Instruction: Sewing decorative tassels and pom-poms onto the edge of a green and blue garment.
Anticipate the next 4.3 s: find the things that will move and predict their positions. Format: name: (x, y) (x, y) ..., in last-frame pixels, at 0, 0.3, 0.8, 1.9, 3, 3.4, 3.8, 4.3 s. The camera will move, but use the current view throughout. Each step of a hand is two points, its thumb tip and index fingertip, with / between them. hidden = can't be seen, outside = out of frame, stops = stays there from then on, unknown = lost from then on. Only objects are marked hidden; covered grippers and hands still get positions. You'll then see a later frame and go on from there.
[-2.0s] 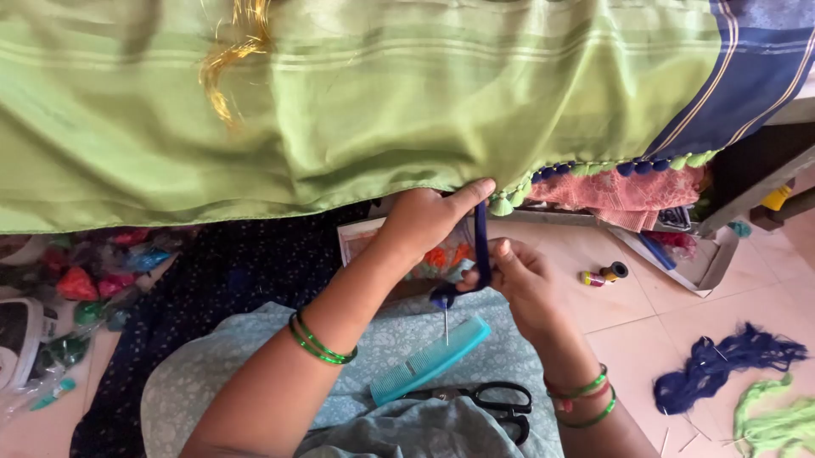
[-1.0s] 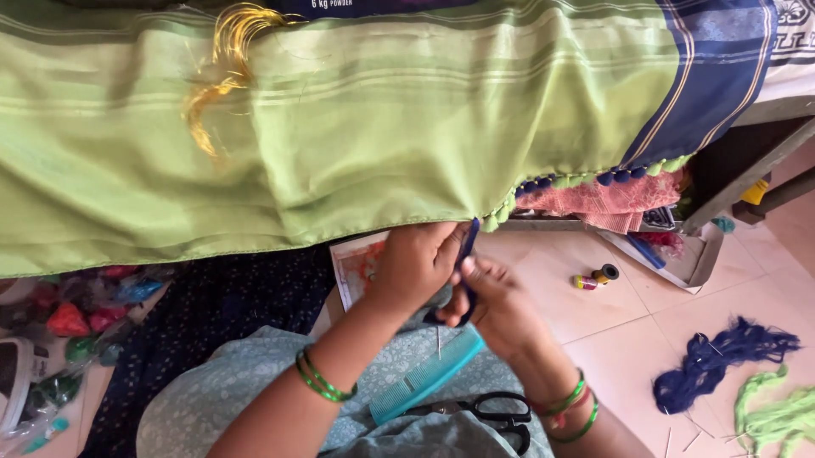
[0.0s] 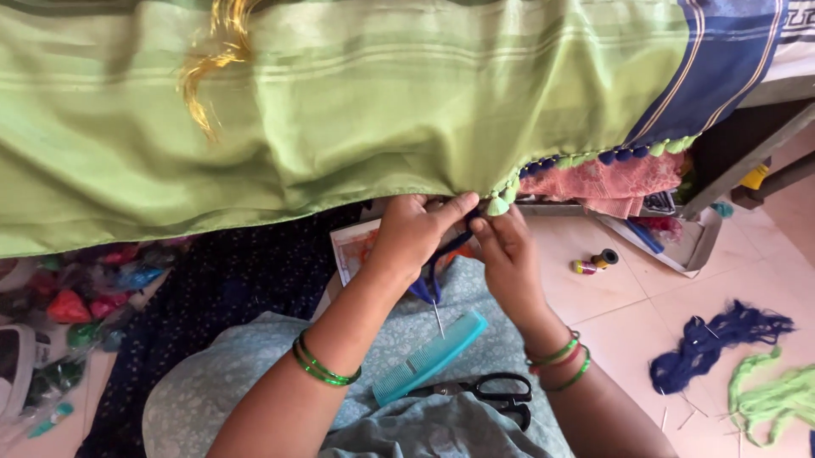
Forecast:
turquoise plastic comb: (430, 358) (430, 358) (438, 366) (547, 241) (581, 209) (512, 317) (453, 349) (453, 349)
navy thread bundle with needle: (437, 258) (425, 277) (465, 223) (463, 226) (452, 263) (448, 239) (463, 221) (462, 246)
left hand: (473, 199)/(472, 176) (475, 194)/(472, 179) (471, 190)/(475, 177) (470, 189)/(478, 206) (473, 198)/(478, 210) (464, 195)/(473, 198) (466, 230)/(478, 228) (475, 213)/(480, 216)
right hand: (483, 221)/(478, 211) (460, 371)/(447, 365) (449, 381)/(429, 363) (535, 237)/(529, 244) (531, 233)/(511, 220) (500, 342)/(473, 332) (490, 229)/(481, 213) (479, 226)/(471, 216)

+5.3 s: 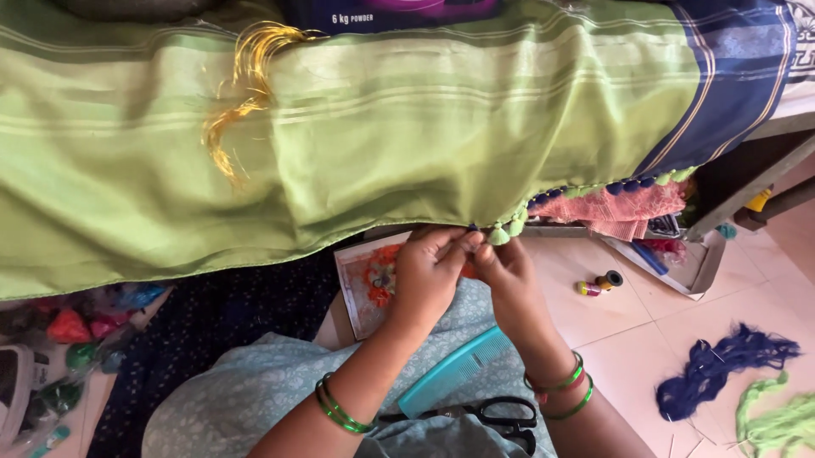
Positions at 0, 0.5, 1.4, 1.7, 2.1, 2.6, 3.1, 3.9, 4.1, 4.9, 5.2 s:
navy thread bundle with needle: (471, 232) (461, 262) hidden hidden hidden (465, 239) (478, 255) (467, 250) (470, 251) (437, 259) (434, 253)
green and blue silk garment: (407, 137) (396, 141) (397, 133) (405, 133) (406, 136) (405, 138) (403, 139) (393, 139) (394, 136) (392, 121) (386, 129)
single gold thread strand: hidden hidden (324, 107) (358, 132) (433, 201) hidden hidden (477, 277) (467, 265) hidden hidden
left hand: (475, 238)/(475, 232) (466, 235)/(472, 236) (485, 229)/(489, 229) (482, 221)/(491, 228) (483, 231)/(492, 235) (459, 225)/(469, 229) (478, 235)/(486, 242) (463, 230)/(475, 234) (468, 232)/(479, 237) (449, 230)/(456, 235) (439, 227)/(443, 221)
right hand: (480, 243)/(471, 226) (474, 240)/(458, 235) (366, 108)/(333, 98) (402, 123)/(370, 115) (487, 274)/(486, 261) (753, 262)/(746, 278) (525, 273)/(522, 259) (485, 291)/(502, 278) (475, 288)/(488, 267) (456, 227)/(430, 216) (427, 211)/(419, 205)

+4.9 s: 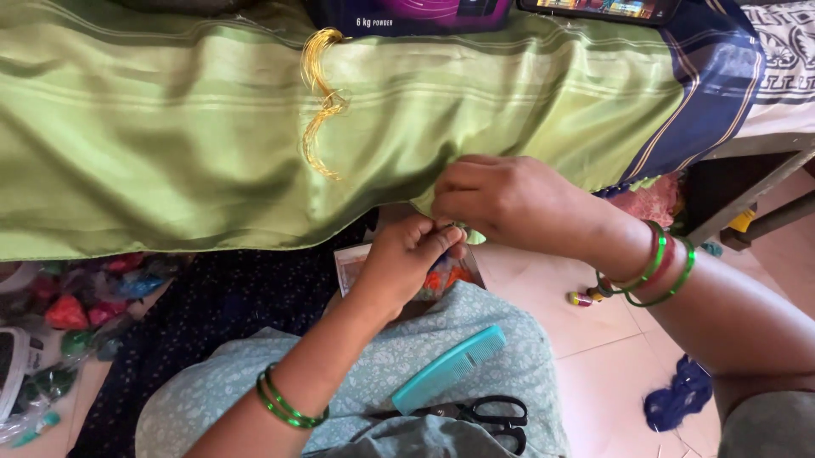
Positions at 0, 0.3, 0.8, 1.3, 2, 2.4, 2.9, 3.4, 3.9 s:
navy thread bundle with needle: (441, 260) (437, 254) (432, 244) (435, 240) (428, 266) (415, 241) (433, 232) (468, 239) (471, 241)
green and blue silk garment: (407, 130) (402, 136) (397, 136) (407, 135) (394, 129) (385, 136) (399, 130) (437, 144) (421, 182)
single gold thread strand: hidden hidden hidden (471, 232) (464, 230) (464, 230) (464, 229) (477, 247) (470, 241)
left hand: (454, 233)/(459, 238) (445, 228)/(448, 225) (456, 240)/(458, 242) (459, 239)/(458, 235) (453, 236)/(455, 232) (445, 238)/(439, 228) (455, 233)/(452, 227) (472, 246)/(460, 238) (467, 249)/(460, 242)
right hand: (466, 223)/(444, 211) (438, 210)/(432, 203) (465, 229)/(464, 207) (490, 245)/(474, 239) (471, 243)/(465, 224) (458, 225)/(446, 224) (476, 215)/(478, 208) (484, 228)/(477, 235) (479, 237)/(478, 240)

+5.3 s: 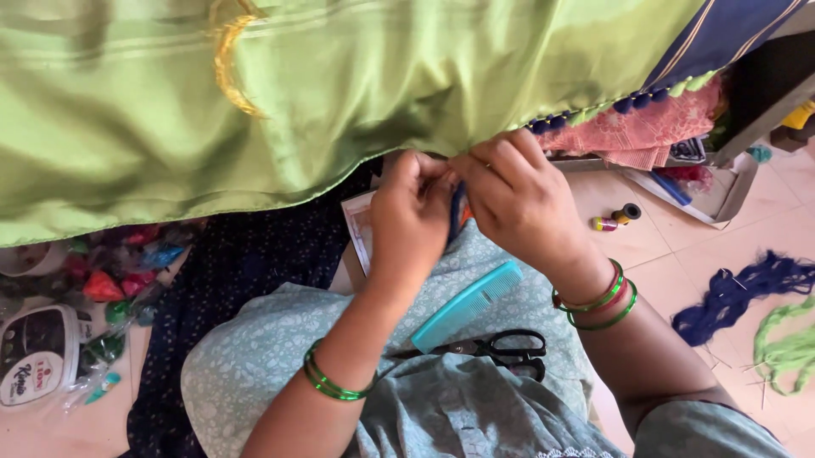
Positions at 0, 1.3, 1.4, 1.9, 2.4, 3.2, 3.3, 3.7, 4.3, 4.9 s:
navy thread bundle with needle: (456, 211) (483, 195) stops
single gold thread strand: (448, 160) (470, 172) (470, 168) (461, 169) (485, 184) (461, 183) (470, 183) (496, 183) (505, 187) (478, 191)
left hand: (452, 175)/(446, 175) (452, 190)/(431, 188) (444, 185)/(467, 142) (447, 167)/(440, 170) (477, 194)/(475, 192) (458, 178)/(453, 177) (469, 186)/(465, 180) (484, 189)/(479, 184) (473, 182)/(465, 184) (476, 211)/(472, 206)
right hand: (473, 183)/(455, 159) (489, 164)/(491, 157) (490, 170)/(488, 161) (503, 179)/(477, 170) (506, 198)/(497, 184) (487, 186)/(467, 165) (488, 182)/(477, 162) (515, 174)/(515, 165) (536, 191)/(547, 190) (489, 244)/(484, 239)

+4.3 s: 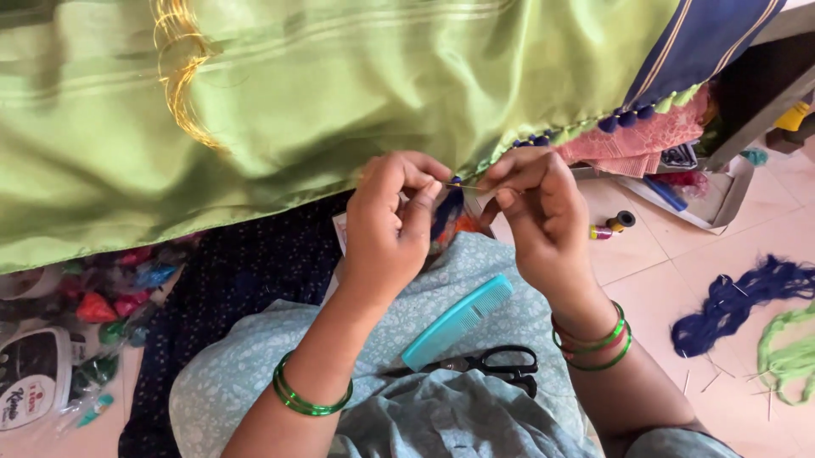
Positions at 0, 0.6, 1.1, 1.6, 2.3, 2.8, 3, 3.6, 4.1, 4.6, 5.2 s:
black-handled scissors: (476, 363) (476, 363) (470, 366) (554, 347) (536, 241) (586, 233) (590, 231) (616, 221) (619, 213) (560, 191) (539, 196)
navy thread bundle with needle: (447, 212) (447, 212) (447, 212) (395, 179) (388, 178) (396, 207) (400, 194) (409, 191) (404, 211) (408, 209) (416, 221)
green and blue silk garment: (388, 95) (388, 95) (388, 95) (388, 95) (388, 95) (361, 79) (365, 74) (358, 88) (347, 102) (318, 121) (318, 121)
single gold thread strand: (467, 187) (447, 192) (428, 172) (423, 161) (419, 162) hidden hidden hidden hidden hidden hidden
left hand: (436, 183)/(427, 185) (447, 212)/(443, 207) (429, 193)/(425, 191) (415, 167)/(408, 178) (409, 173)/(406, 179) (429, 144)/(429, 133) (427, 138)/(428, 138) (434, 153)/(439, 149) (436, 159)/(448, 156) (435, 174)/(449, 169) (438, 188)/(448, 190)
right hand: (499, 190)/(508, 189) (460, 244)/(454, 240) (526, 396)/(505, 372) (568, 386)/(570, 372) (564, 295)/(571, 286) (601, 294)/(621, 277) (600, 293)/(625, 275) (626, 282)/(656, 250) (640, 280)/(671, 234) (588, 257)/(614, 205) (579, 235)/(592, 221)

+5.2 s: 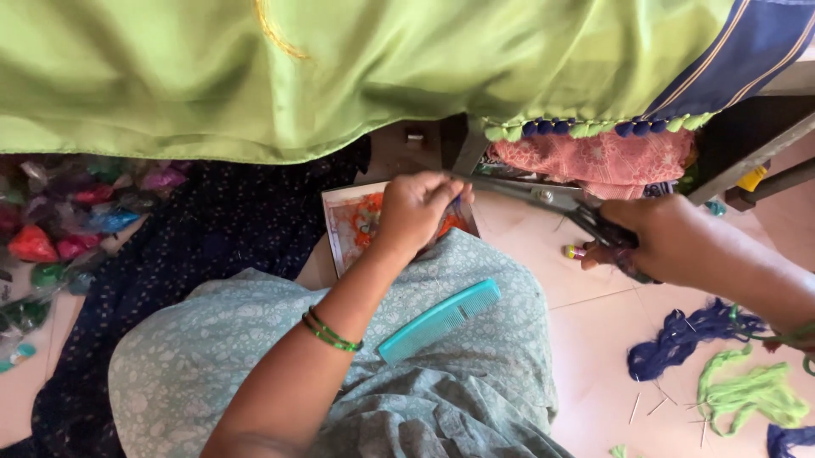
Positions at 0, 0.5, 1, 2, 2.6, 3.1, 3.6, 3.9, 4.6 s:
black-handled scissors: (567, 206) (495, 380) (475, 369) stops
navy thread bundle with needle: (455, 204) (360, 322) (331, 335) (411, 222) (525, 230) (473, 226) (447, 208) (450, 208) (436, 180)
green and blue silk garment: (402, 64) (402, 64) (402, 64) (402, 64) (402, 64) (427, 33) (454, 18) (450, 15) (419, 4)
left hand: (460, 185)/(468, 190) (344, 391)/(352, 404) (276, 413)/(291, 416) (348, 248)/(338, 235) (378, 267)/(361, 268) (476, 161)/(487, 161) (454, 173)/(458, 173) (455, 176)/(460, 174) (471, 171)/(477, 180)
right hand: (594, 252)/(605, 242) (532, 401)/(510, 378) (372, 281)/(358, 280) (458, 216)/(460, 208) (701, 179)/(689, 190) (496, 220)/(497, 213) (471, 198)/(467, 193) (473, 196)/(468, 190) (513, 159)/(524, 150)

